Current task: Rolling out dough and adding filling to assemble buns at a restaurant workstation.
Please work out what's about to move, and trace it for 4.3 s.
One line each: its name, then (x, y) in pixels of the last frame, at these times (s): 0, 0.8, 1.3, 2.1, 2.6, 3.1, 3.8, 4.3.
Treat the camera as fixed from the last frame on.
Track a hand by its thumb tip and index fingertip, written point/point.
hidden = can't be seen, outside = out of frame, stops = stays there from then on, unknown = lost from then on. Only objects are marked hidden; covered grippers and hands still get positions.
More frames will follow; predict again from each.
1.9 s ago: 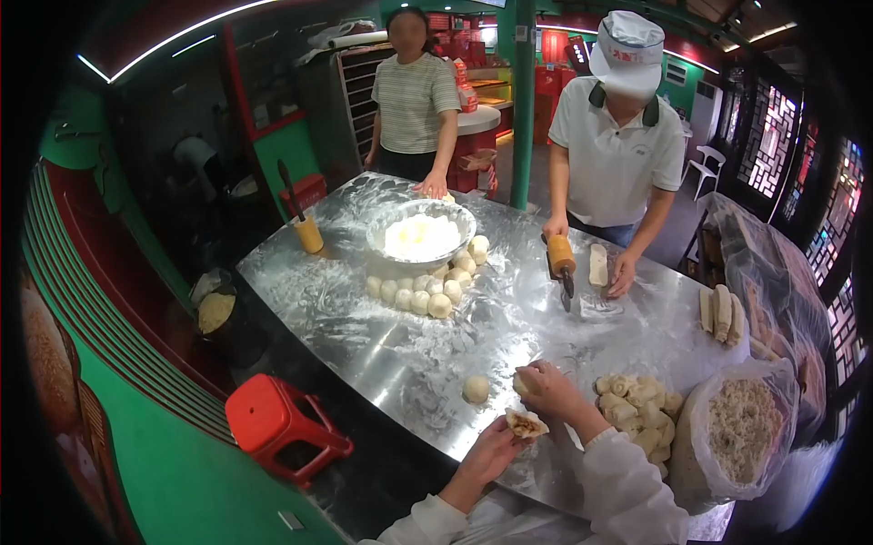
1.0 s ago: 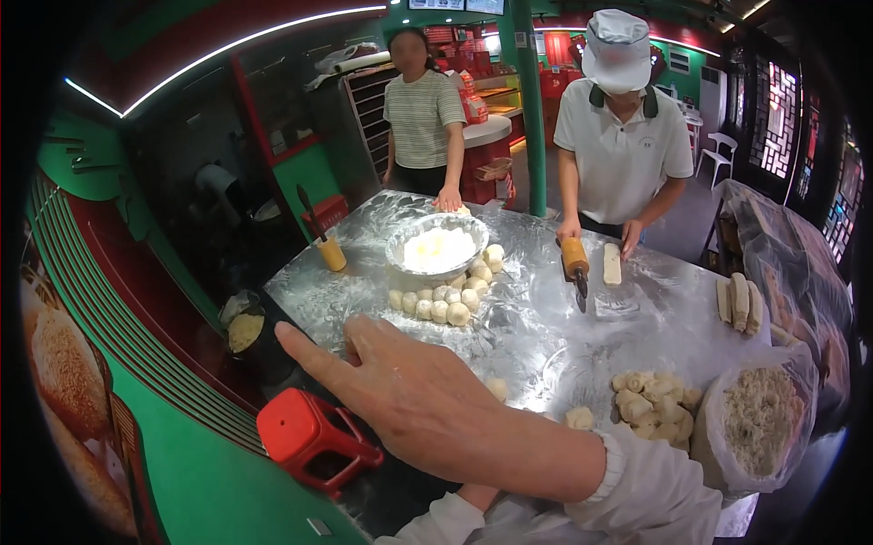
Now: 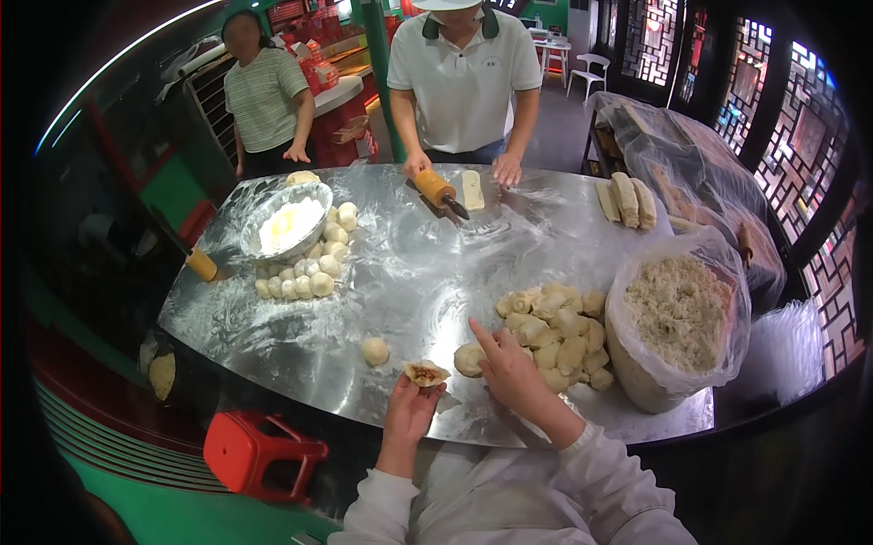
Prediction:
half-eaten bun with brown filling: (426, 373) (424, 382) (425, 376) (419, 374) (424, 368) (427, 372) (435, 388) (418, 382)
lumpy piece of dough: (469, 360) hidden hidden hidden hidden hidden (398, 299) (445, 368)
right hand: (486, 361)/(472, 324) (388, 325)/(365, 308) (460, 379)/(455, 345) (458, 371)/(460, 353) (460, 378)/(465, 354) (472, 392)/(465, 369) (410, 310)/(398, 293) (468, 391)/(464, 358)

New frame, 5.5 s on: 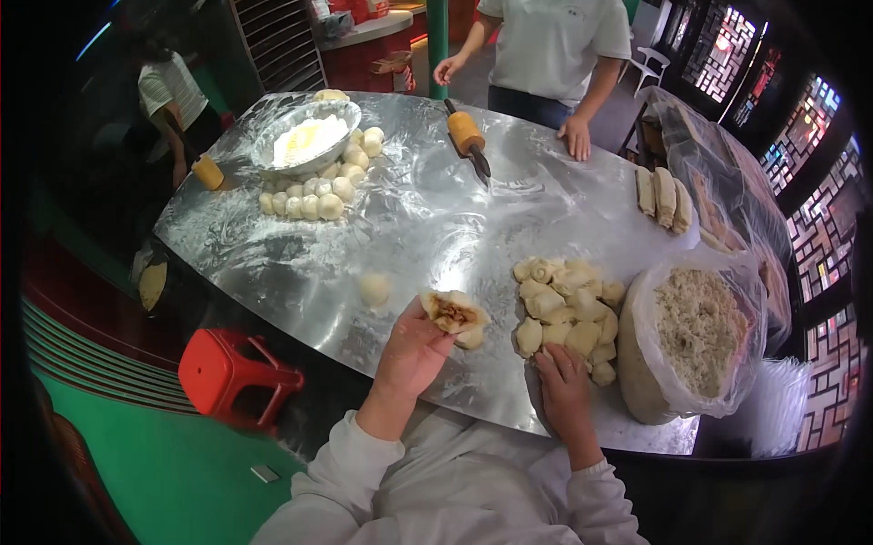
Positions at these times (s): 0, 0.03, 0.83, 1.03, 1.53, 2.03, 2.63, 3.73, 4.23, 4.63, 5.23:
half-eaten bun with brown filling: (454, 312) (459, 311) (544, 356) (537, 351) (531, 331) (588, 373) (541, 317) (529, 447) (448, 369) (512, 408) (510, 402)
left hand: (432, 325)/(443, 290) (435, 323)/(447, 288) (501, 359)/(529, 319) (492, 349)/(522, 313) (489, 342)/(513, 296) (520, 394)/(558, 331) (485, 335)/(497, 273) (473, 463)/(515, 395) (386, 390)/(419, 325) (430, 403)/(480, 360) (451, 386)/(486, 357)

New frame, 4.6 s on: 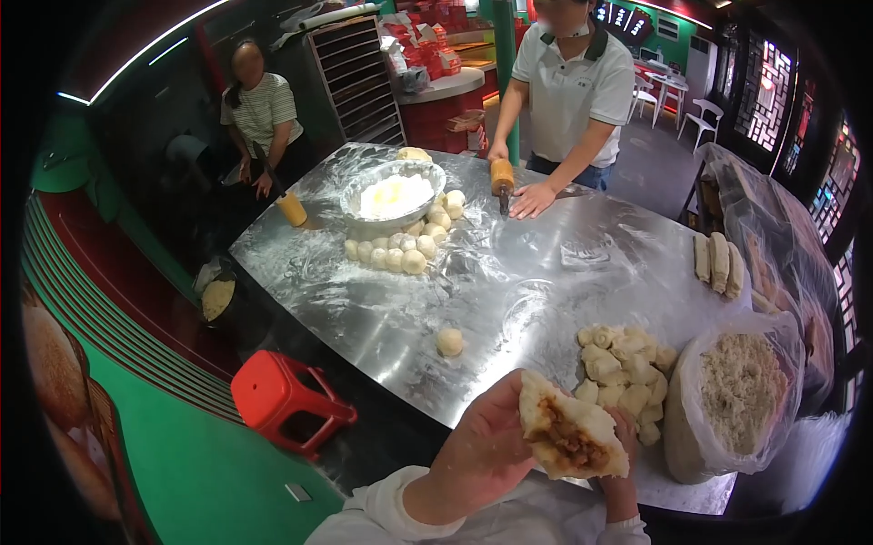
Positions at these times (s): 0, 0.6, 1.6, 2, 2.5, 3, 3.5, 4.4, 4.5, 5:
half-eaten bun with brown filling: (567, 433) (566, 429) (574, 448) (577, 456) hidden hidden hidden (517, 441) (504, 402) (526, 384)
left hand: (506, 423)/(546, 396) (523, 411)/(551, 394) outside (531, 483)/(564, 425) outside outside outside (468, 461)/(505, 426) (466, 422)/(491, 394) (507, 390)/(512, 367)

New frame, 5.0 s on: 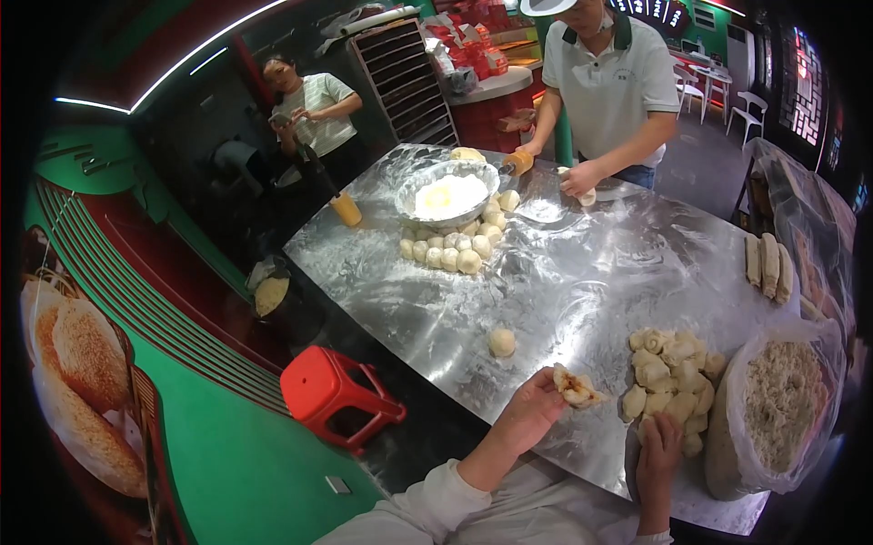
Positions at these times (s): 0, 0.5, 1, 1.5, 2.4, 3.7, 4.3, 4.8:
half-eaten bun with brown filling: (576, 388) (551, 385) (553, 384) (555, 382) (558, 376) hidden (555, 384) (561, 390)
left hand: (557, 394)/(562, 370) (537, 392)/(547, 377) (541, 391)/(552, 377) (550, 378)/(561, 366) (547, 385)/(558, 371) (535, 387)/(546, 375) (543, 392)/(556, 378) (546, 395)/(558, 382)
right hand: (652, 440)/(651, 423) (652, 440)/(652, 421) (627, 435)/(623, 416) (405, 380)/(275, 329) (653, 445)/(661, 422) (515, 413)/(496, 382) (673, 450)/(683, 432) (663, 461)/(670, 460)

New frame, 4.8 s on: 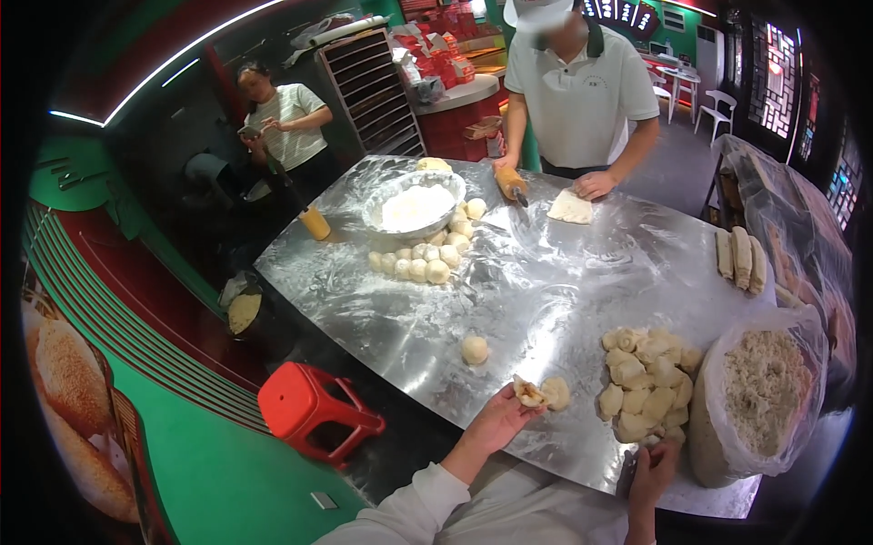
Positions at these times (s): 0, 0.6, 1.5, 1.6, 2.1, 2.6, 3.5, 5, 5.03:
half-eaten bun with brown filling: (528, 392) (502, 392) (552, 420) (562, 427) outside (687, 498) (585, 450) outside outside
left hand: (514, 398)/(525, 384) (495, 395)/(502, 379) (528, 433)/(545, 405) (537, 445)/(552, 409) outside (668, 508)/(673, 471) (551, 484)/(574, 417) outside outside
right hand: (642, 452)/(649, 450) (620, 437)/(627, 418) (643, 441)/(653, 426) (643, 440)/(651, 425) (627, 440)/(639, 424) (632, 441)/(644, 424) (643, 443)/(652, 427) stops

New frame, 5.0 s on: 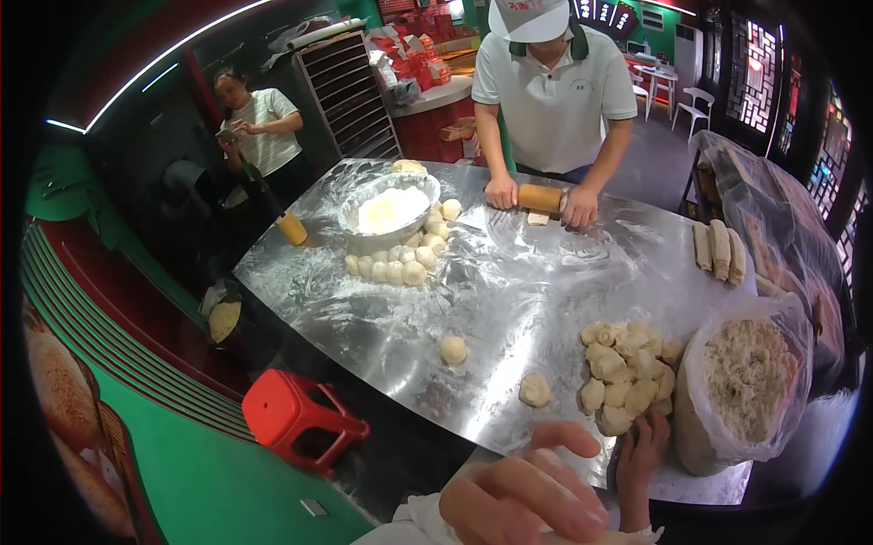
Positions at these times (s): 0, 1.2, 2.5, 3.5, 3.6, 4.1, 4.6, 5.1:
half-eaten bun with brown filling: (614, 540) hidden (526, 411) (547, 405) (536, 402) (561, 407) (554, 385) (519, 355)
left hand: outside/(510, 544) outside (515, 436)/(508, 384) (539, 422)/(530, 379) (530, 425)/(525, 377) (554, 430)/(545, 385) (537, 398)/(543, 365) (509, 372)/(504, 339)
right hand: (631, 438)/(640, 422) (633, 441)/(641, 424) (634, 439)/(641, 423) (694, 443)/(725, 422) (649, 437)/(668, 412) (622, 443)/(634, 419) (623, 442)/(632, 420) (570, 400)/(551, 370)

